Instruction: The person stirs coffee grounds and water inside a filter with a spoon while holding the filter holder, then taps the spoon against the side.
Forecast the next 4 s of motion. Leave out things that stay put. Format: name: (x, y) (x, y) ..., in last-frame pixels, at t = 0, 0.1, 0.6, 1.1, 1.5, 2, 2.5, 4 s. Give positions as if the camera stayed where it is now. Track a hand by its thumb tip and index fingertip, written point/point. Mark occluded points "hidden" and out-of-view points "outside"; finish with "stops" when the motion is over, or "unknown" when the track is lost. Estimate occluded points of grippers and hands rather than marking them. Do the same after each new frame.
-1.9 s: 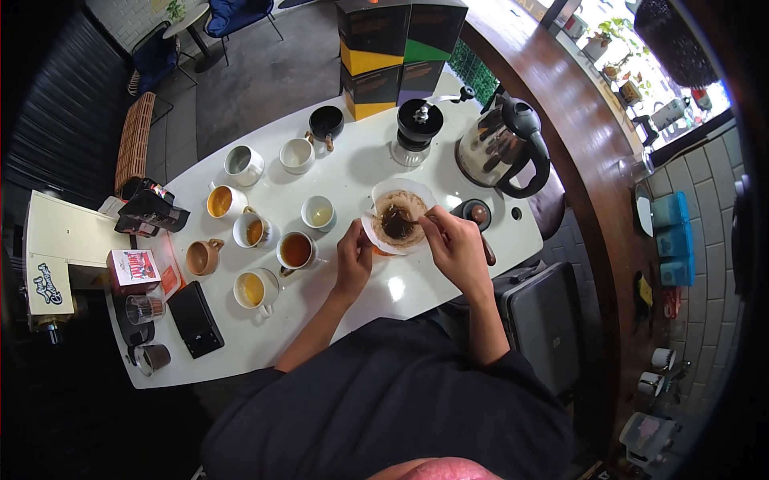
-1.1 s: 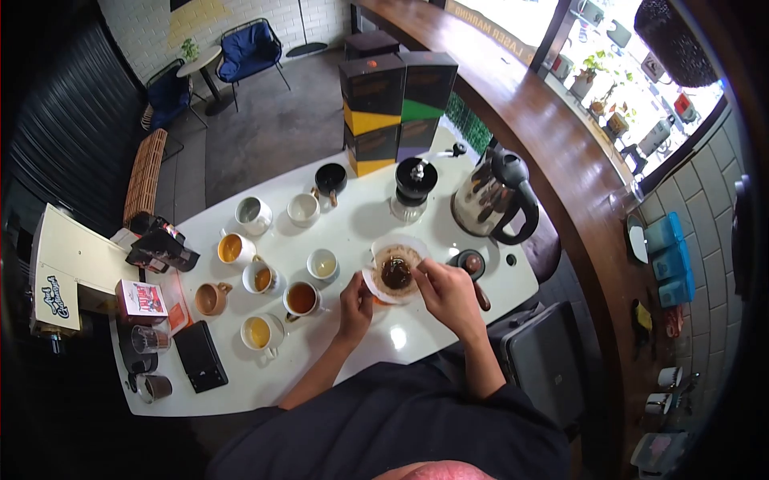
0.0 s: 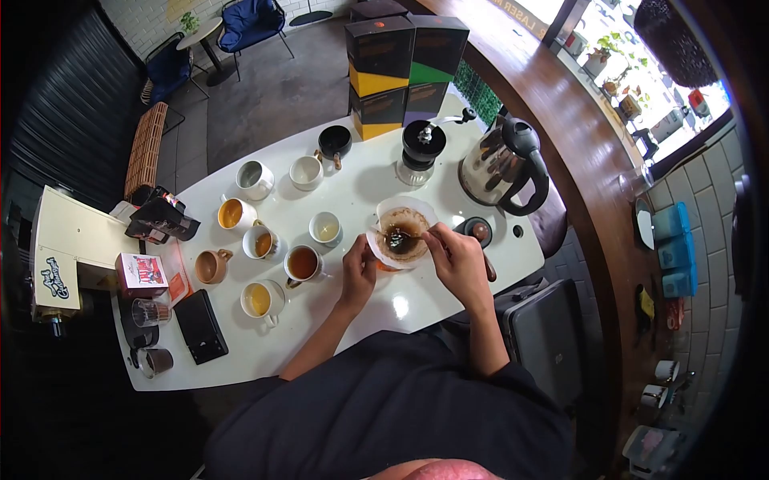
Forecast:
metal spoon: (415, 238) (416, 237) (420, 233) (432, 228) (439, 216) (426, 227) (418, 240) (419, 244)
right hand: (427, 237)/(433, 238) (426, 238)/(432, 239) (434, 227)/(438, 234) (456, 213)/(448, 228) (467, 203)/(463, 218) (441, 225)/(445, 228) (428, 243)/(436, 243) (432, 248)/(441, 253)

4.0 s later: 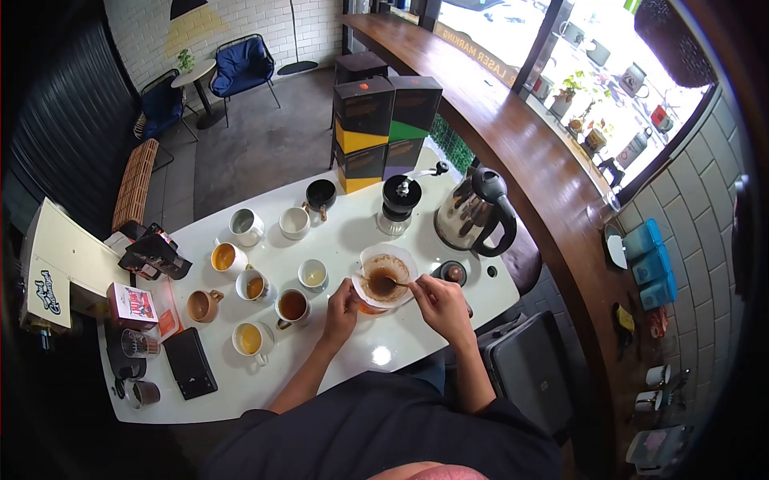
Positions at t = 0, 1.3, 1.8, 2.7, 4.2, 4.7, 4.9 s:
metal spoon: (399, 284) (398, 283) (400, 281) (400, 280) (412, 271) stops
right hand: (411, 287)/(419, 291) (406, 289)/(415, 290) (409, 285)/(414, 286) (408, 284)/(415, 282) (421, 276)/(427, 275) (415, 274)/(421, 272) (415, 274)/(421, 273)

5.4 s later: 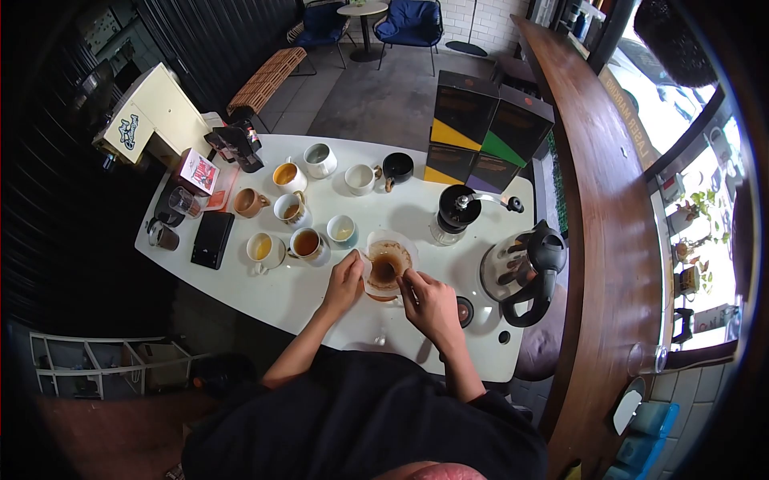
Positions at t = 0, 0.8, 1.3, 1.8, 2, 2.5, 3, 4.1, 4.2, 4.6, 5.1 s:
left hand: (360, 260)/(358, 270) (359, 258)/(366, 251) (358, 259)/(366, 253) (353, 257)/(355, 248) (347, 257)/(352, 249) (341, 257)/(343, 248) (352, 265)/(343, 251) (365, 262)/(364, 259) (360, 261)/(362, 260) stops

